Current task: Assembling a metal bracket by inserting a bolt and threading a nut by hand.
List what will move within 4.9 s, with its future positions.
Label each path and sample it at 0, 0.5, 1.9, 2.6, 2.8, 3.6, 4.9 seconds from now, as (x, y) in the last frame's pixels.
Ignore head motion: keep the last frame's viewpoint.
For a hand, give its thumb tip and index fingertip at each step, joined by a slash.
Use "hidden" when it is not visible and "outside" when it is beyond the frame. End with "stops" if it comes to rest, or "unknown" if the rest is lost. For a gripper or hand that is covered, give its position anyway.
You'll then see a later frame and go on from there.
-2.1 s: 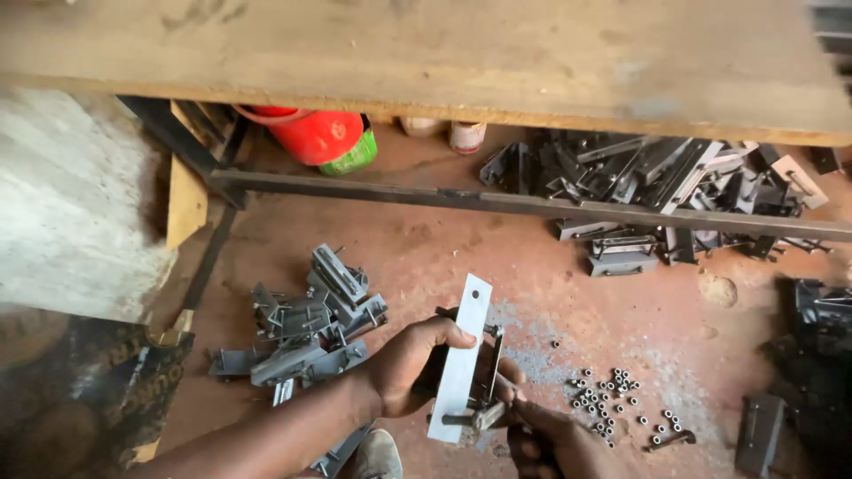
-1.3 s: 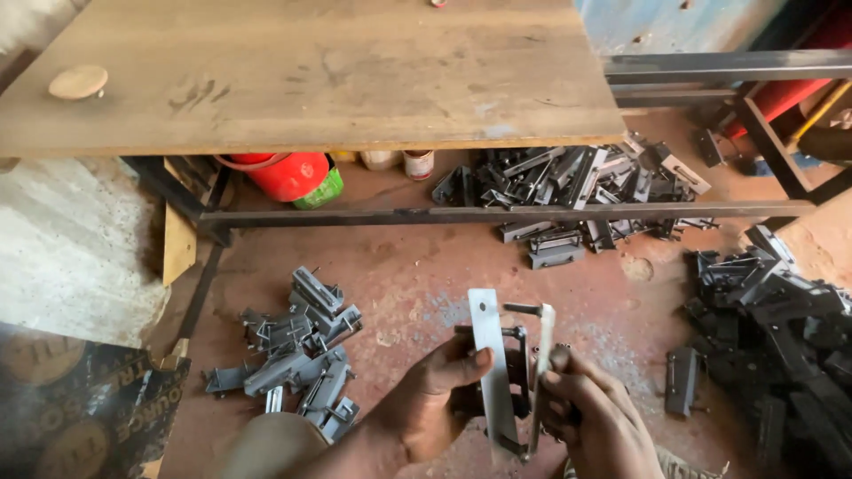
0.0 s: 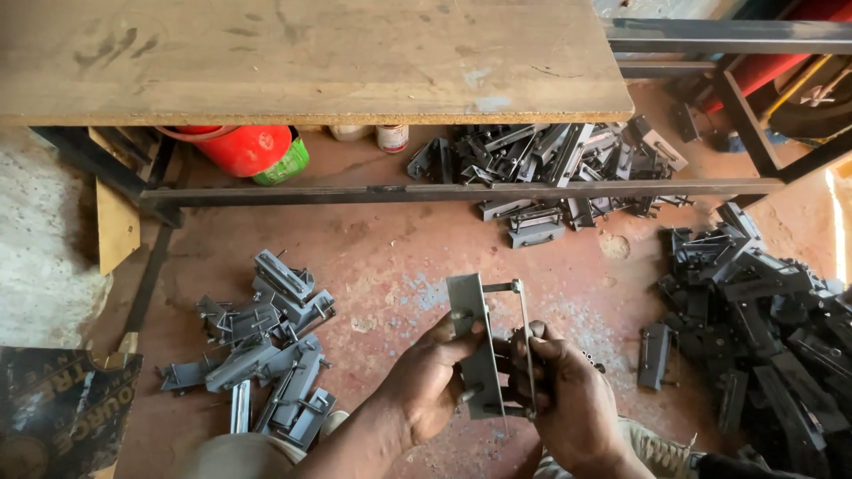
grey metal angle bracket: (474, 346) (476, 347) (474, 354) (470, 351) (470, 350) (485, 361) (452, 345)
metal strip with two bolts: (526, 349) (537, 347) (512, 353) (510, 351) (494, 353) hidden hidden
left hand: (486, 333)/(479, 326) (483, 329)/(478, 327) (485, 328)/(503, 339) (477, 325)/(493, 331) (473, 324)/(478, 334) (489, 334)/(473, 337) (467, 309)/(470, 312)
right hand: (532, 347)/(536, 340) (545, 347)/(549, 346) (530, 352)/(519, 364) (517, 344)/(510, 370) (501, 348)/(492, 370) (487, 354)/(497, 358) (515, 354)/(506, 341)

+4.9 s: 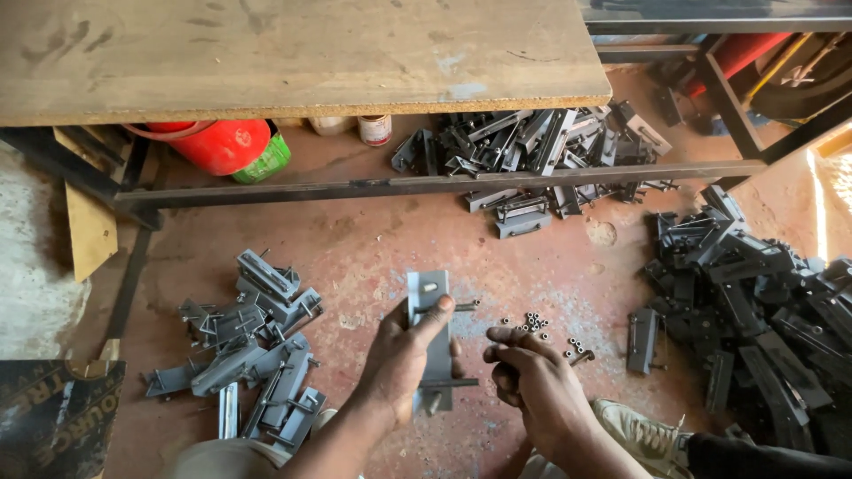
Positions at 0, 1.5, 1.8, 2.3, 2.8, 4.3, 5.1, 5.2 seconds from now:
grey metal angle bracket: (433, 343) (443, 352) (449, 353) (445, 352) (447, 355) (450, 358) (414, 334) (414, 335)
small hex nut: hidden (490, 330) (496, 338) (493, 331) (496, 337) (498, 341) (440, 282) (438, 281)
left hand: (447, 306)/(451, 309) (471, 324)/(470, 325) (478, 328)/(481, 327) (470, 321)/(474, 326) (476, 328)/(482, 322) (477, 330)/(480, 310) (410, 284)/(423, 300) (409, 285)/(421, 299)
right hand: (499, 348)/(490, 335) (493, 322)/(492, 352) (504, 316)/(494, 368) (503, 317)/(492, 353) (500, 313)/(516, 364) (508, 308)/(495, 362) (474, 350)/(452, 348) (467, 352)/(453, 355)

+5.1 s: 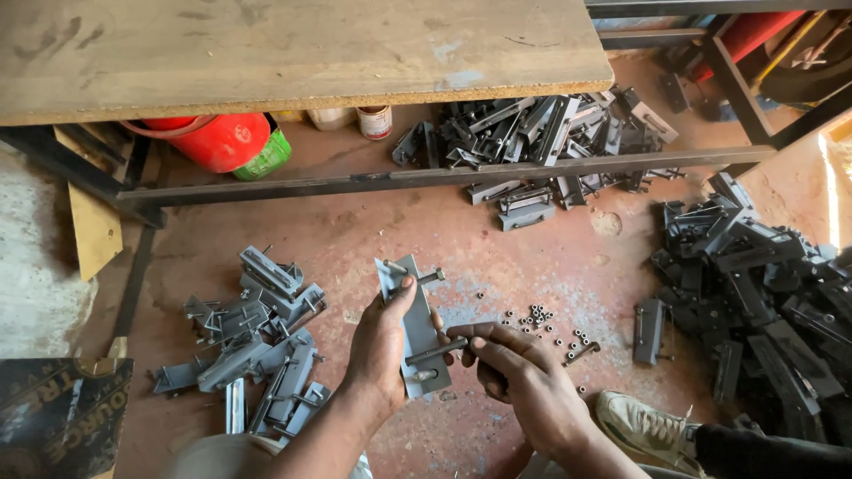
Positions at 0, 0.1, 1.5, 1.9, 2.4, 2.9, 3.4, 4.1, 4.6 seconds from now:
small hex nut: (439, 274) (438, 273) (451, 287) (453, 289) (466, 298) (458, 289) (454, 282) stops
small hex nut: (467, 342) (466, 343) (462, 356) (462, 360) (472, 370) (468, 365) (466, 356) stops
left hand: (409, 277)/(422, 293) (408, 278)/(421, 292) (422, 284)/(427, 294) (425, 284)/(431, 294) (436, 293)/(440, 303) (427, 286)/(436, 302) (424, 280)/(428, 293) (425, 279)/(427, 295) (427, 282)/(435, 307)
right hand: (475, 342)/(452, 341) (468, 344)/(454, 348) (465, 343)/(467, 373) (469, 346)/(467, 372) (471, 337)/(487, 394) (466, 333)/(479, 396) (450, 363)/(461, 367) (449, 365)/(467, 369) (448, 359)/(476, 381)

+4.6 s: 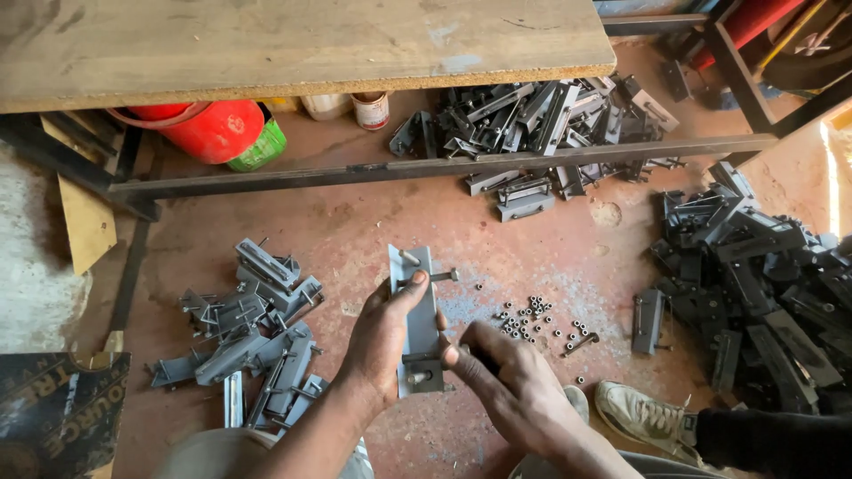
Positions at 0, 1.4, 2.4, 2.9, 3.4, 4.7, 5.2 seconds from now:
grey metal angle bracket: (418, 321) (428, 323) (442, 333) (438, 340) (444, 355) stops
metal strip with two bolts: hidden hidden (440, 336) (443, 342) (444, 361) stops
small hex nut: (454, 274) (473, 285) (471, 288) hidden hidden hidden hidden
small hex nut: (463, 351) (473, 367) (466, 356) hidden hidden hidden hidden
small hex nut: hidden hidden (510, 324) (504, 309) (493, 305) stops
left hand: (424, 274)/(432, 299) (441, 283)/(444, 294) (436, 294)/(443, 295) (413, 271)/(437, 280) (428, 278)/(453, 295) (433, 280)/(458, 306) (435, 280)/(457, 304)
right hand: (445, 352)/(473, 375) (506, 308)/(495, 333) (503, 329)/(493, 310) (512, 315)/(494, 286) (493, 312)/(485, 297) (494, 317)/(490, 309) (497, 317)/(494, 299)

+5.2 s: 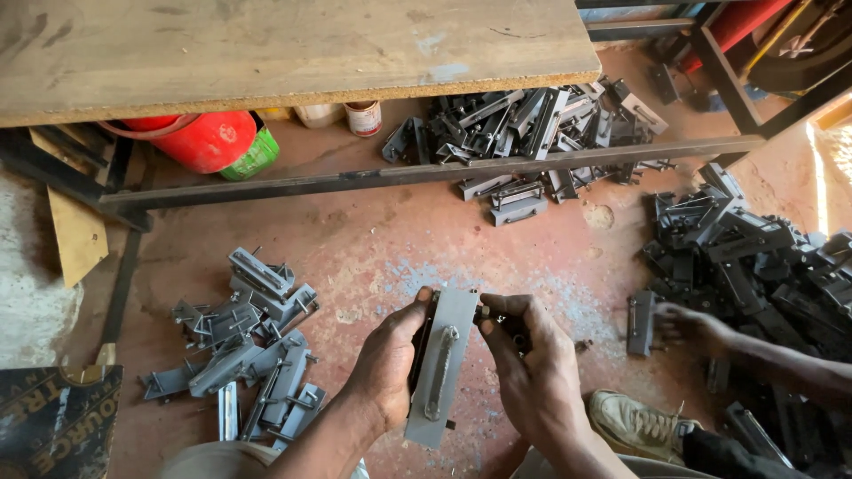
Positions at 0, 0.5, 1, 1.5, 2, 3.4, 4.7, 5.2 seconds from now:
left hand: (426, 287)/(448, 310) (424, 289)/(451, 303) (428, 289)/(463, 307) (436, 294)/(458, 320) (433, 293)/(463, 312) (424, 288)/(450, 314) (440, 300)/(459, 330) (435, 300)/(452, 321)
right hand: (487, 323)/(485, 304) (486, 323)/(485, 310) (491, 318)/(479, 308) (504, 302)/(499, 345) (514, 299)/(501, 342) (481, 322)/(495, 351) (498, 311)/(504, 358) (501, 304)/(499, 347)

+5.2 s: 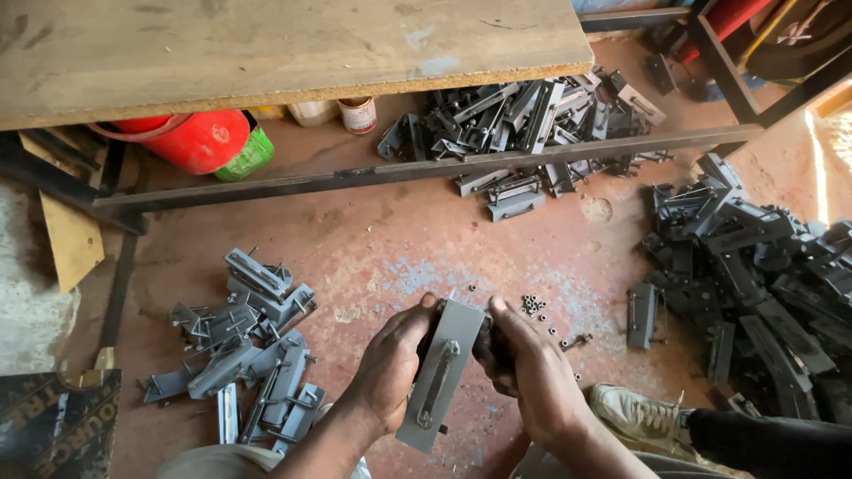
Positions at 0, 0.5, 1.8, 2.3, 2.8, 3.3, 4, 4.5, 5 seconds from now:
grey metal angle bracket: (439, 375) (419, 347) (392, 328) (395, 330) (405, 331) stops
metal strip with two bolts: (438, 383) (416, 347) (388, 323) (391, 325) (401, 331) (400, 330) (407, 333) (402, 331) (402, 328)
small hex nut: (486, 321) (436, 283) (388, 273) (396, 277) (410, 273) (406, 270) (414, 274) (407, 272) (406, 270)
small hex nut: hidden hidden (438, 357) (438, 366) (444, 372) (438, 370) (444, 375) (442, 373) (438, 369)
left hand: (429, 297)/(446, 318) (382, 271)/(426, 296) (388, 295)/(389, 296) (393, 295)/(395, 302) (409, 299)/(404, 308) (407, 301)/(402, 303) (416, 305)/(405, 315) (411, 301)/(398, 311) (406, 298)/(401, 306)
right hand: (494, 300)/(493, 343) (493, 357)/(483, 333) (440, 363)/(445, 365) (438, 375)/(430, 357) (442, 343)/(453, 405) (442, 358)/(444, 379) (438, 359)/(463, 410) (438, 362)/(456, 402) (441, 370)/(443, 379)

